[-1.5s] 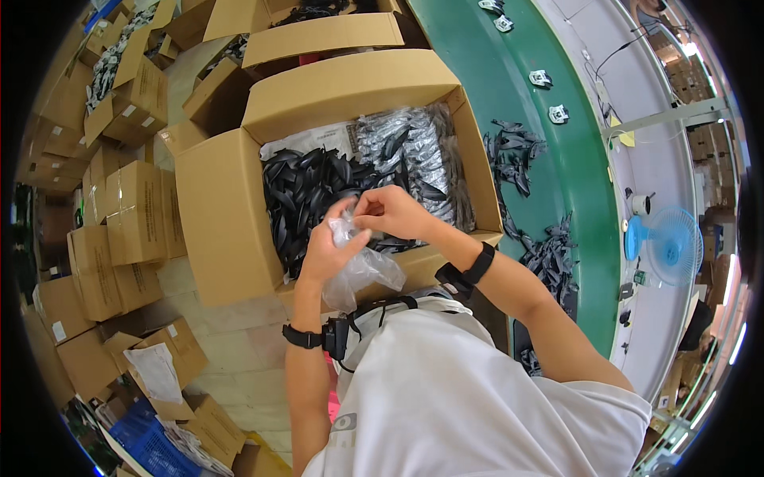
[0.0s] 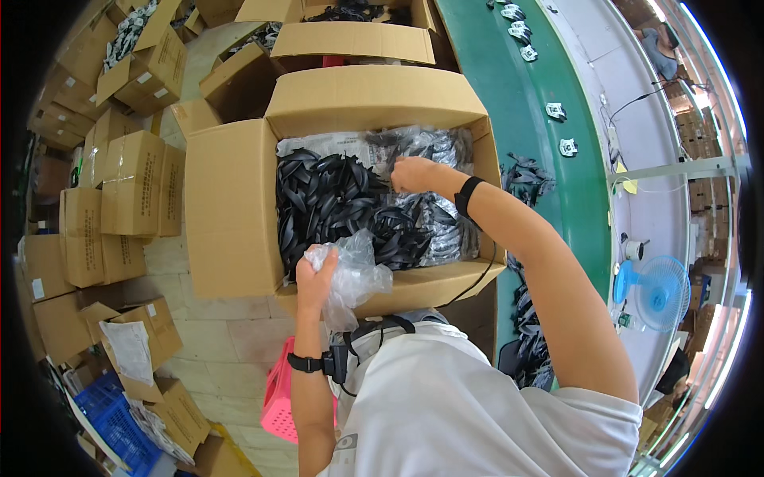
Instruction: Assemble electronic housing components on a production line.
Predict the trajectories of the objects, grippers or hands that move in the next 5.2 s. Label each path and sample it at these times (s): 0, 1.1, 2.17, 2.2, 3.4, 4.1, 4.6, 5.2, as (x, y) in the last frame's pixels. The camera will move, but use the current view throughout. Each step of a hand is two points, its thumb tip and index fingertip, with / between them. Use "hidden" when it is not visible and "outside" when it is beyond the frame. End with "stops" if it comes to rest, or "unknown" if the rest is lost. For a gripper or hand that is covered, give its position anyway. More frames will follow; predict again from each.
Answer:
crumpled bundle of clear plastic wrappers: (347, 274) (332, 252) (320, 291) (323, 290) (335, 246) (328, 241) (335, 258) (346, 259)
clear plastic wrapping strips: (388, 157) (391, 222) (349, 196) (351, 196) (405, 178) (446, 196) (408, 181) (400, 220)
left hand: (334, 251)/(332, 257) (324, 223)/(319, 225) (315, 256)/(308, 241) (318, 255)/(311, 240) (353, 226)/(337, 212) (321, 210)/(323, 200) (335, 220)/(330, 204) (349, 222)/(347, 208)
right hand: (401, 188)/(403, 186) (394, 191)/(394, 192) (403, 213)/(397, 191) (401, 208)/(399, 190) (391, 164)/(388, 153) (439, 177)/(434, 175) (403, 154)/(395, 153) (387, 182)/(378, 184)

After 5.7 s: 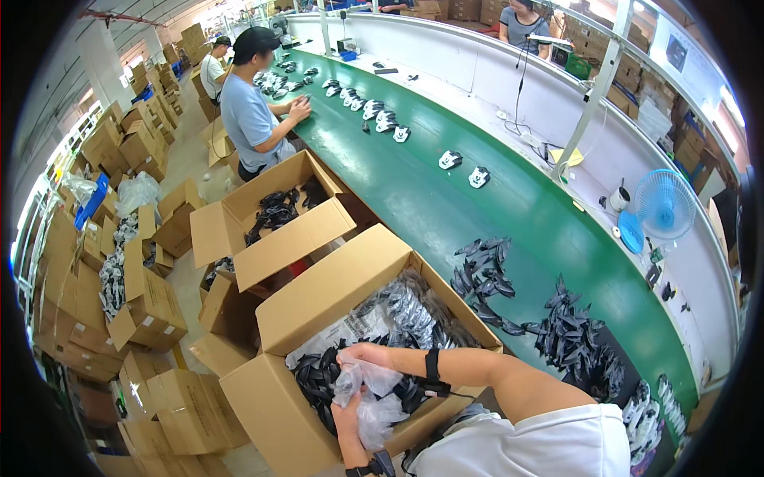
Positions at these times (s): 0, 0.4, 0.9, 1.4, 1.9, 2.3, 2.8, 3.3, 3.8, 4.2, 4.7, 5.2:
crumpled bundle of clear plastic wrappers: (374, 413) (372, 431) (375, 430) (377, 413) (365, 414) (354, 413) (354, 383) (355, 350) (361, 374) (357, 381) (366, 411) (360, 400)
clear plastic wrapping strip: hidden (358, 328) (379, 347) (403, 374) (419, 369) (400, 376) hidden hidden hidden hidden hidden hidden
left hand: (361, 394)/(355, 384) (360, 412)/(357, 413) (361, 411)/(357, 412) (373, 386)/(367, 381) (352, 387)/(349, 383) (340, 382)/(338, 379) (402, 339)/(403, 328) (400, 354)/(404, 344) (445, 358)/(452, 346) (423, 361)/(431, 345) (350, 387)/(365, 381) (358, 382)/(361, 374)
right hand: (343, 358)/(341, 363) (354, 327)/(353, 322) (366, 336)/(373, 335) (372, 355)/(369, 349) (388, 343)/(395, 343) (372, 357)/(384, 354) (347, 363)/(342, 346) (342, 387)/(342, 366) (352, 396)/(355, 378) (355, 365)/(358, 345) (365, 413)/(354, 391) (404, 352)/(415, 323)

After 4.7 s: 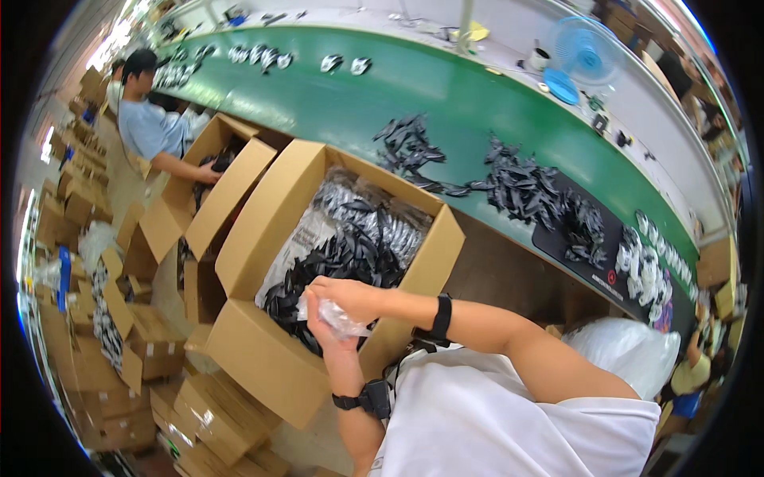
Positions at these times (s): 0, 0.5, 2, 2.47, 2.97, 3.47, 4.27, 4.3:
crumpled bundle of clear plastic wrappers: (332, 316) (323, 307) hidden hidden hidden (289, 366) (329, 303) (330, 304)
clear plastic wrapping strips: hidden (365, 210) (377, 227) (388, 224) (363, 214) (383, 229) (415, 251) (410, 252)
left hand: (305, 295)/(319, 284) (314, 289)/(316, 281) (342, 453)/(326, 468) (327, 456)/(309, 474) (318, 472)/outside (291, 376)/(255, 359) (329, 303)/(308, 288) (336, 297)/(314, 283)
right hand: (331, 318)/(311, 298) (357, 251)/(358, 220) (378, 228)/(373, 221) (381, 230)/(379, 226) (349, 184)/(345, 186) (407, 269)/(399, 262) (386, 233)/(382, 229) (390, 230)/(386, 229)

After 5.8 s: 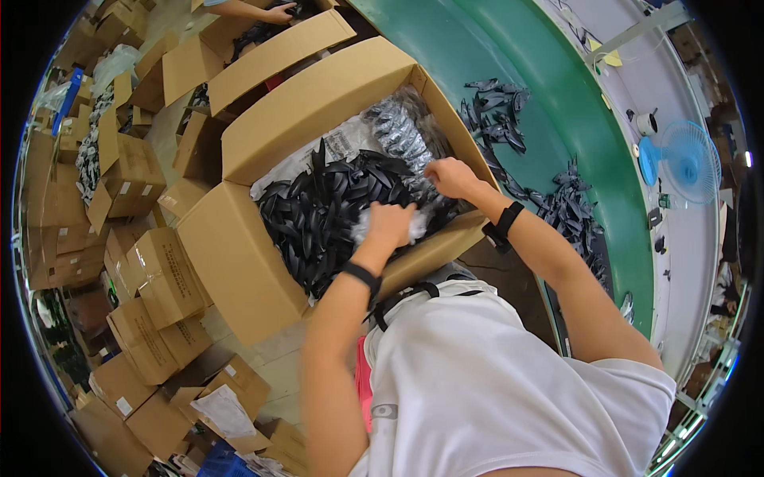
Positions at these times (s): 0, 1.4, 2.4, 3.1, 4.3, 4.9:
crumpled bundle of clear plastic wrappers: (388, 227) (369, 235) (361, 252) (354, 239) (360, 232) (329, 248)
clear plastic wrapping strips: (432, 191) (445, 204) (457, 201) (431, 198) hidden hidden
left hand: (401, 233)/(413, 206) (380, 233)/(372, 219) (368, 245)/(356, 217) (368, 236)/(344, 204) (363, 228)/(355, 205) (311, 244)/(315, 234)
right hand: (433, 181)/(428, 175) (431, 168)/(423, 157) (439, 172)/(426, 166) (418, 168)/(412, 165) (376, 223)/(365, 215) (402, 172)/(400, 167)

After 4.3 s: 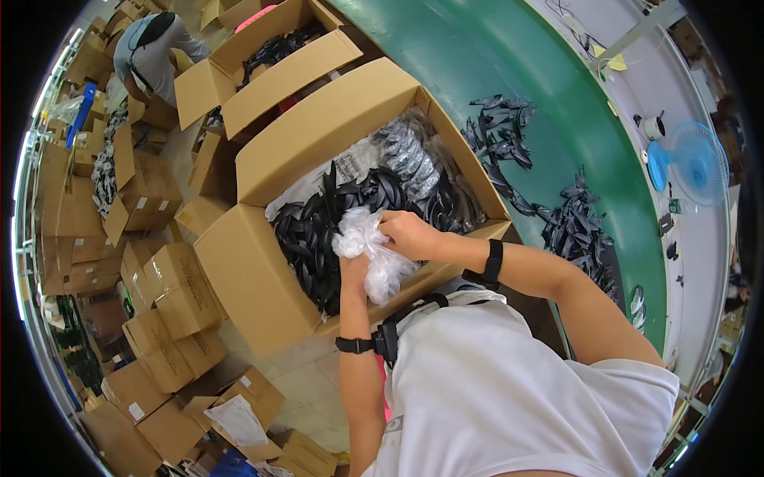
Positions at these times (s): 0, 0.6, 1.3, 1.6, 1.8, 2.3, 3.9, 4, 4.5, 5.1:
crumpled bundle of clear plastic wrappers: (370, 250) (341, 266) (350, 256) (354, 261) (361, 257) hidden hidden hidden (363, 270) (360, 271)
clear plastic wrapping strip: hidden (409, 171) (428, 216) (425, 208) (412, 213) hidden hidden hidden hidden hidden
bunch of clear plastic wrapping strips: hidden hidden hidden hidden hidden hidden hidden hidden (427, 194) (452, 236)
left hand: (373, 247)/(366, 225) (324, 262)/(328, 252) (344, 254)/(337, 239) (349, 258)/(341, 241) (366, 259)/(357, 233) unknown
right hand: (385, 242)/(375, 234) (413, 191)/(410, 186) (423, 186)/(425, 185) (421, 191)/(428, 192) (407, 210)/(410, 209) (402, 181)/(415, 175) (455, 216)/(436, 194) (452, 215)/(433, 195) (443, 218)/(434, 199) (442, 220)/(440, 221)

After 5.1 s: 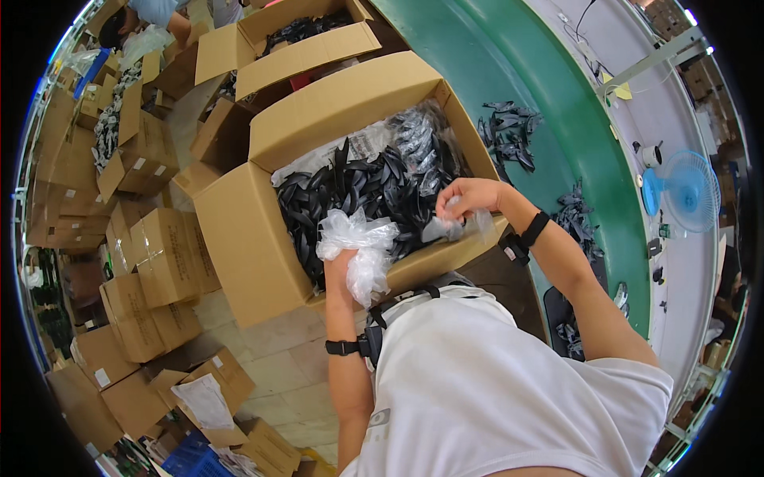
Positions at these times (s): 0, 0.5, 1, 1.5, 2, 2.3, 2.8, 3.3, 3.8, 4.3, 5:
bunch of clear plastic wrapping strips: (455, 223) (438, 193) (446, 200) (436, 196) (441, 170) (440, 172) (451, 199) (440, 164) (432, 181) (434, 157) (452, 185)
right hand: (447, 206)/(445, 208) (427, 188)/(422, 179) (422, 177)/(430, 178) (427, 179)/(431, 175) (415, 163)/(412, 147) (418, 162)/(415, 155) (435, 172)/(433, 174) (435, 134)/(438, 134) (411, 169)/(412, 168) (400, 147)/(398, 128) (434, 153)/(435, 159)

